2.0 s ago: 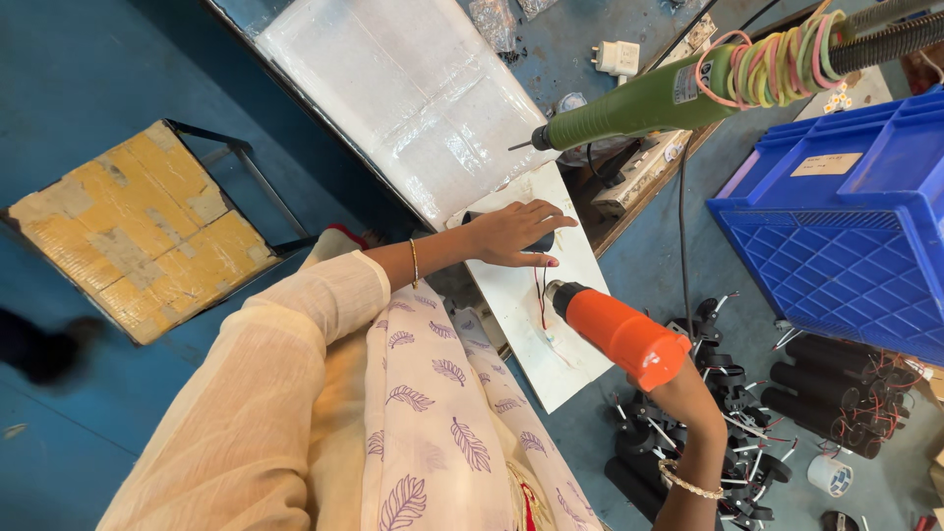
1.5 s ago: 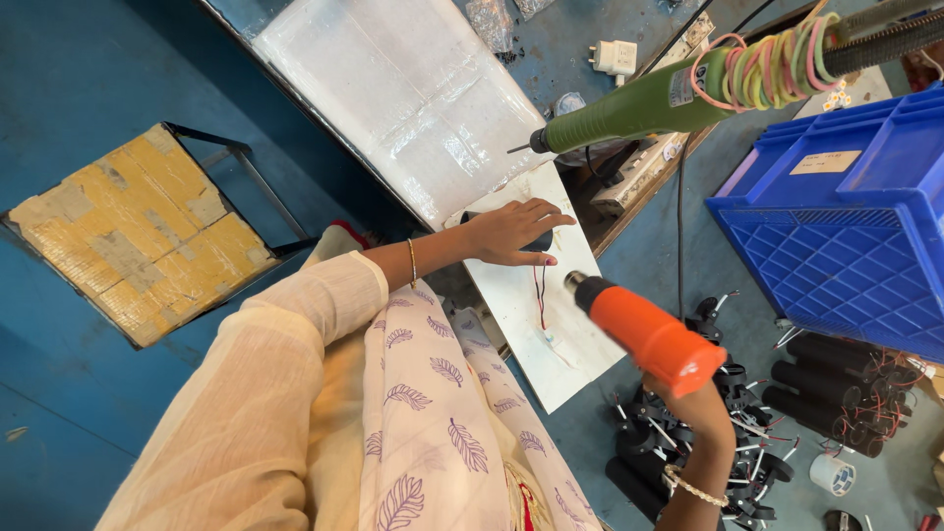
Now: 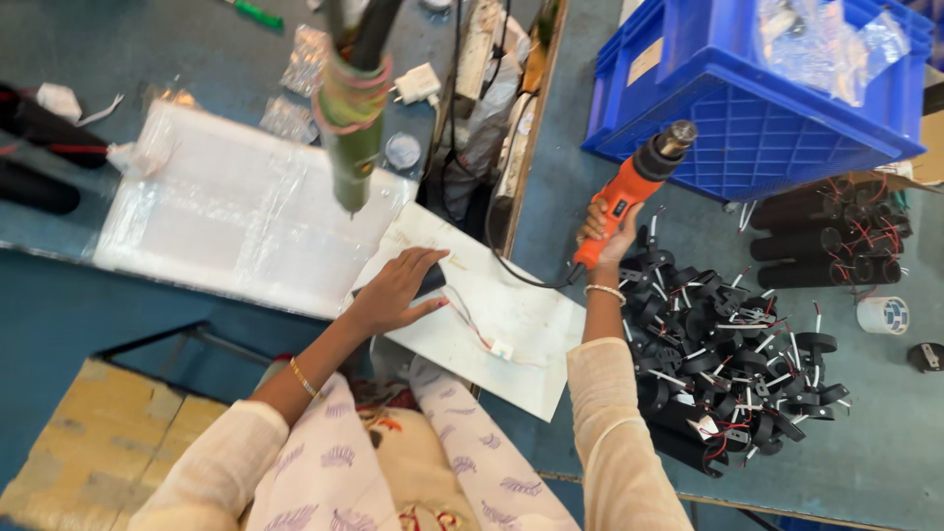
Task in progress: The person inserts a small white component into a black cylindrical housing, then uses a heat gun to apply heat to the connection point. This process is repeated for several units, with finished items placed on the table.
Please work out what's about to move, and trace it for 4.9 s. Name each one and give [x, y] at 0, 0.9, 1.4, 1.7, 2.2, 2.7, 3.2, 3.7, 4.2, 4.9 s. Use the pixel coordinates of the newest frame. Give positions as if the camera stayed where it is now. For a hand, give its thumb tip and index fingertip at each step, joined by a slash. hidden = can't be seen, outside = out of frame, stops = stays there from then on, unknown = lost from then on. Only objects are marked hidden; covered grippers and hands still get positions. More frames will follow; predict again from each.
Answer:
orange heat gun: [637, 180] [633, 197] stops
black cylindrical housing with wired white component: [407, 285] [412, 280] [406, 282] [407, 289] [399, 293] [266, 351] [77, 394] [39, 303] [99, 79] outside
left hand: [445, 303]/[444, 249] [443, 299]/[443, 250] [419, 296]/[440, 243] [420, 303]/[433, 246] [406, 318]/[404, 251] [299, 385]/[267, 318] [138, 413]/[10, 366] [93, 312]/[4, 284] [141, 103]/[44, 52] [150, 26]/outside
right hand: [647, 202]/[606, 208] [648, 216]/[602, 218] [602, 297]/[598, 299] [504, 383]/[523, 354] [507, 380]/[518, 360] [476, 404]/[484, 401] [390, 385]/[384, 401] [247, 328]/[243, 297] [233, 148]/[241, 135] [332, 329]/[347, 291]

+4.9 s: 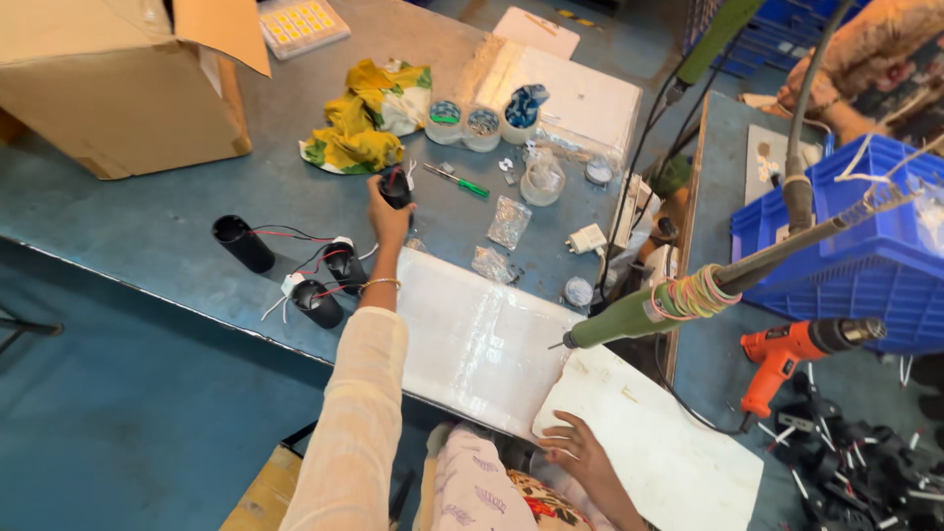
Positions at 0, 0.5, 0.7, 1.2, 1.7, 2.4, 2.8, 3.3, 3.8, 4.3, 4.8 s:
black cylindrical housing with wired white component: [394, 187] [390, 184] [385, 187] [433, 232] stops
left hand: [416, 205]/[383, 178] [408, 200]/[359, 169] [397, 190]/[354, 183] [560, 402]/[550, 375] outside/[731, 511] outside outside outside outside outside outside
right hand: [551, 452]/[554, 415] [570, 481]/[570, 451] [569, 479]/[567, 454] [667, 522]/[662, 509] outside outside outside outside/[725, 526] outside/[681, 518] outside outside

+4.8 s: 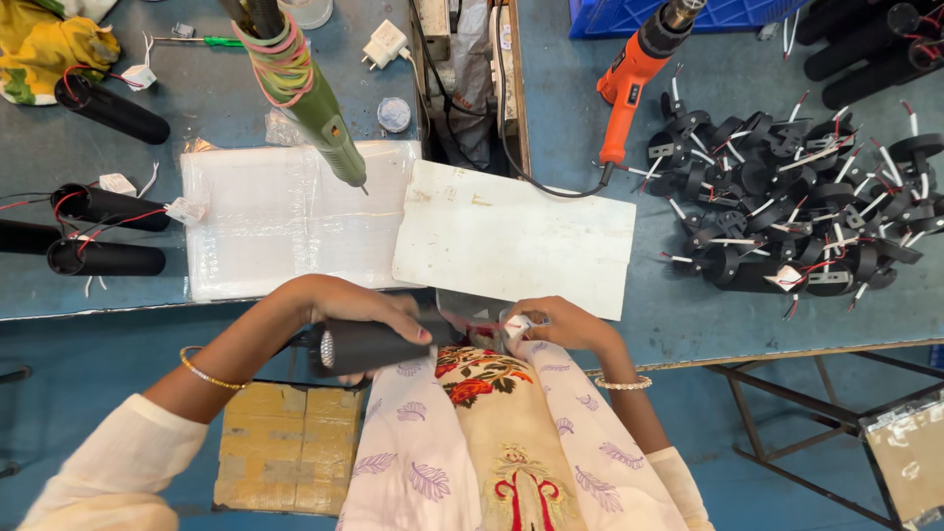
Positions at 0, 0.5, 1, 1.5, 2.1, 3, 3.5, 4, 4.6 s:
black cylindrical housing with wired white component: [379, 344] [378, 336] [384, 346] [385, 350] [388, 349] [411, 282] [431, 252] stops
left hand: [417, 334]/[406, 335] [430, 317]/[416, 339] [439, 321]/[428, 355] [443, 321]/[442, 345] [447, 316]/[443, 345] [427, 312]/[444, 262] [437, 265]/[457, 234] [440, 269]/[459, 238] [476, 279]/[473, 272]
right hand: [526, 338]/[507, 319] [497, 360]/[472, 337] [474, 326]/[466, 335] [476, 338]/[474, 345] [468, 347]/[451, 336] [553, 296]/[548, 285] [553, 286]/[562, 269] [555, 291]/[563, 270] [516, 290]/[520, 282]

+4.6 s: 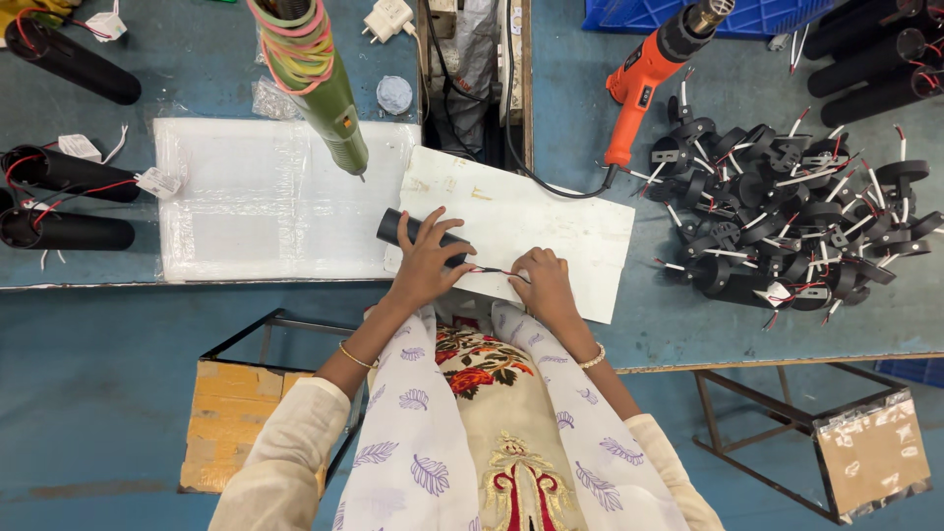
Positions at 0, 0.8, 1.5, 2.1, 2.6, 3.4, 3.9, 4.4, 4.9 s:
left hand: [471, 269]/[468, 261] [471, 285]/[468, 282] [474, 279]/[471, 277] [475, 279]/[471, 277] [474, 280]/[471, 278] [477, 279]/[472, 277] [476, 278]/[472, 276] [477, 278]/[473, 276] [477, 273]/[487, 266]
right hand: [511, 281]/[515, 274] [517, 267]/[520, 262] [497, 285]/[500, 277] [504, 286]/[505, 277] [499, 285]/[499, 277] [503, 275]/[501, 267] [504, 273]/[505, 267] [506, 270]/[506, 267] [586, 210]/[584, 206]

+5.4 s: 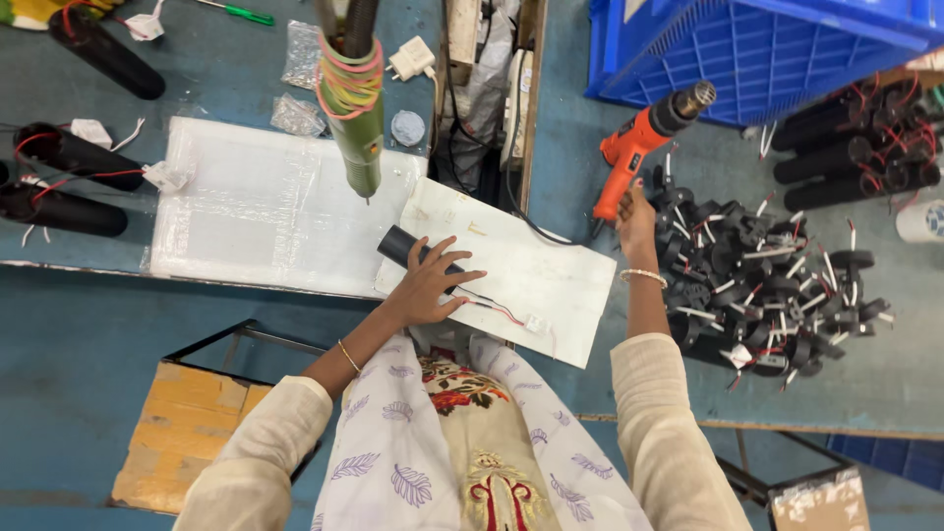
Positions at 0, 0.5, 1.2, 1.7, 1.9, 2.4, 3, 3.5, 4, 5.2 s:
orange heat gun: [637, 140] [635, 141] [681, 172] [673, 241] [612, 292] [535, 338] [521, 344] stops
left hand: [467, 301]/[484, 275] [471, 301]/[485, 262] [468, 300]/[482, 255] [463, 296]/[471, 247] stops
right hand: [641, 176]/[619, 181] [649, 163]/[608, 159] [659, 195]/[653, 178] [676, 267]/[669, 253] [657, 294]/[646, 275] [587, 329]/[590, 313] [578, 330]/[579, 311] [580, 326]/[585, 310] [583, 323]/[585, 306] [578, 322]/[578, 304]

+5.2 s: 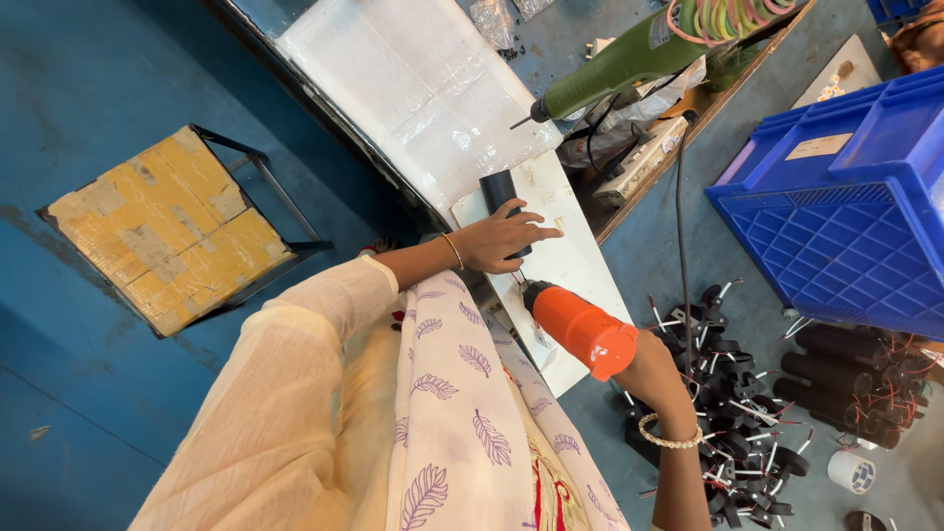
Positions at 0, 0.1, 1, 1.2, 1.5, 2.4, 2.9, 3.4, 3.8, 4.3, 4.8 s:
orange heat gun: [580, 326] [578, 331] [582, 331] [582, 330] [596, 328] [622, 322] [760, 295] [759, 270] [772, 250] [759, 261] [749, 260]
black cylindrical housing with wired white component: [506, 215] [505, 215] [506, 214] [506, 214] [506, 215] [507, 212] [502, 207] [505, 200] [516, 204] [533, 209] [513, 209]
right hand: [600, 355]/[608, 341] [605, 360]/[612, 348] [610, 359]/[615, 348] [611, 358]/[615, 346] [618, 357]/[625, 346] [637, 354]/[640, 336] [726, 328]/[744, 313] [761, 285]/[725, 270] [752, 267]/[720, 253] [748, 282]/[711, 261] [682, 311]/[678, 310]

